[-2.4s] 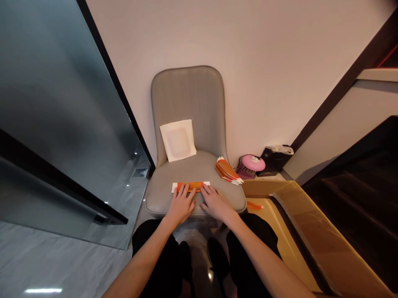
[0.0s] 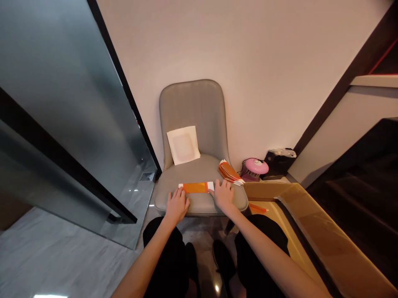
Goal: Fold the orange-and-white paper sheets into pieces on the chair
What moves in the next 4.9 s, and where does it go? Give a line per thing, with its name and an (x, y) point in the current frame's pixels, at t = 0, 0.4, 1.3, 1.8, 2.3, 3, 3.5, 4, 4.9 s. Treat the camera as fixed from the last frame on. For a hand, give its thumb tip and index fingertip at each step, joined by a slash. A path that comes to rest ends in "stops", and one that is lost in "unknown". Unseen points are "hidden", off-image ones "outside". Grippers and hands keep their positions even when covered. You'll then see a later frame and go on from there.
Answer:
left hand: (187, 198)/(187, 192) (188, 196)/(187, 190) (189, 198)/(184, 188) (191, 195)/(188, 185) (188, 191)/(185, 183) (187, 192)/(185, 183) (188, 199)/(191, 198) (193, 205)/(195, 200) (191, 192)/(190, 197)
right hand: (211, 189)/(217, 183) (218, 187)/(215, 183) (207, 200)/(211, 186) (208, 201)/(210, 187) (209, 193)/(209, 184) (210, 187)/(207, 180) (209, 196)/(207, 195) (207, 203)/(204, 196) (209, 190)/(211, 194)

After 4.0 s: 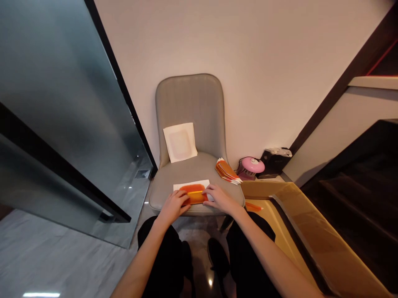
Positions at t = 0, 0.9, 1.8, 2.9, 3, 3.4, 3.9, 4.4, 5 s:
left hand: (189, 205)/(191, 200) (187, 191)/(186, 196) (200, 210)/(198, 194) (201, 212)/(199, 196) (201, 212)/(199, 195) (201, 208)/(198, 194) (198, 199)/(198, 192) (195, 191)/(195, 192) (194, 191)/(195, 193)
right hand: (203, 203)/(201, 195) (205, 189)/(208, 194) (206, 189)/(203, 185) (208, 211)/(203, 196) stops

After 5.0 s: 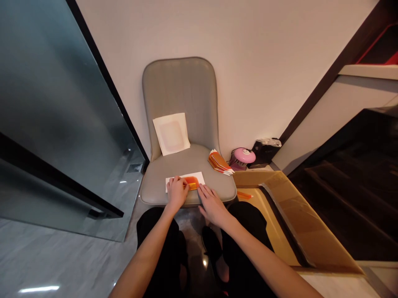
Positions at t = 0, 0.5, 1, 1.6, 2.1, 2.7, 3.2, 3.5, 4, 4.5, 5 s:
left hand: (186, 184)/(187, 186) (186, 184)/(187, 186) (186, 185)/(186, 186) (180, 185)/(175, 181) (175, 186)/(171, 183) (170, 188)/(166, 183) (195, 201)/(195, 186) (186, 207)/(182, 190) (178, 207)/(172, 193) (173, 188)/(167, 183) (185, 190)/(178, 177)
right hand: (201, 206)/(197, 188) (201, 206)/(197, 188) (201, 204)/(197, 188) (199, 201)/(194, 188) (194, 199)/(191, 189) (199, 206)/(199, 189) (203, 207)/(200, 189) (205, 207)/(201, 189) (207, 206)/(201, 189) (198, 191)/(199, 181) (197, 185)/(200, 177)

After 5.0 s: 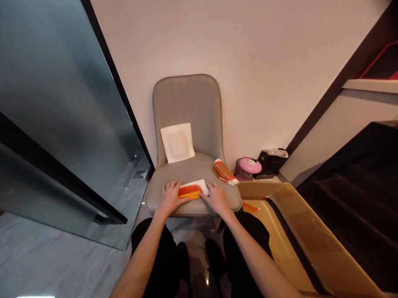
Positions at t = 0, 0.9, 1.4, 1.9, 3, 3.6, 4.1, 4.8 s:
orange-and-white paper sheet: (190, 190) (191, 187) (192, 199) (190, 202) (190, 199) (195, 193) (196, 196) (196, 200)
left hand: (190, 198)/(183, 184) (180, 192)/(183, 192) (192, 209)/(189, 204) (196, 220)/(196, 200) (192, 215)/(196, 199) (195, 213)/(196, 195) (196, 207)/(195, 195) (191, 201)/(194, 188)
right hand: (201, 193)/(205, 185) (207, 192)/(204, 189) (203, 199)/(200, 200) (204, 204)/(200, 200) (201, 191)/(204, 182) (204, 180)/(201, 181) (203, 188)/(200, 185) (203, 195)/(200, 192)

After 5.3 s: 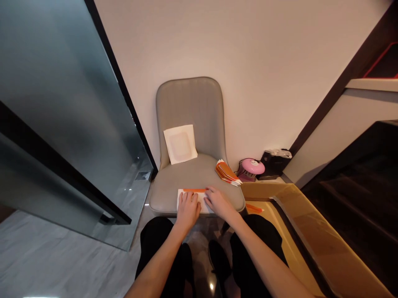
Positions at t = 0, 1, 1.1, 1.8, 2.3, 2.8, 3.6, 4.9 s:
left hand: (197, 202)/(199, 197) (195, 202)/(188, 189) (199, 203)/(193, 190) (192, 200)/(185, 191) (199, 194)/(196, 189) (194, 199)/(191, 199) (192, 185)/(193, 187) (192, 185)/(191, 187)
right hand: (205, 197)/(204, 196) (203, 207)/(205, 191) (203, 207)/(206, 191) (210, 210)/(211, 192) (213, 198)/(209, 187) (205, 193)/(199, 183) (199, 196)/(196, 187) (194, 196)/(194, 184)

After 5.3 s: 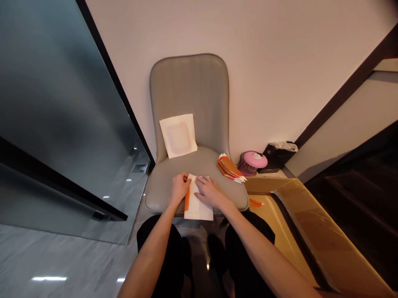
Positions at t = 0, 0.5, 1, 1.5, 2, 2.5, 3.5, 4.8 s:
left hand: (190, 179)/(190, 180) (187, 178)/(187, 180) (193, 185)/(192, 175) (193, 190)/(192, 177) (189, 202)/(191, 186) (187, 213)/(187, 201) (186, 207)/(184, 220) (189, 180)/(188, 180)

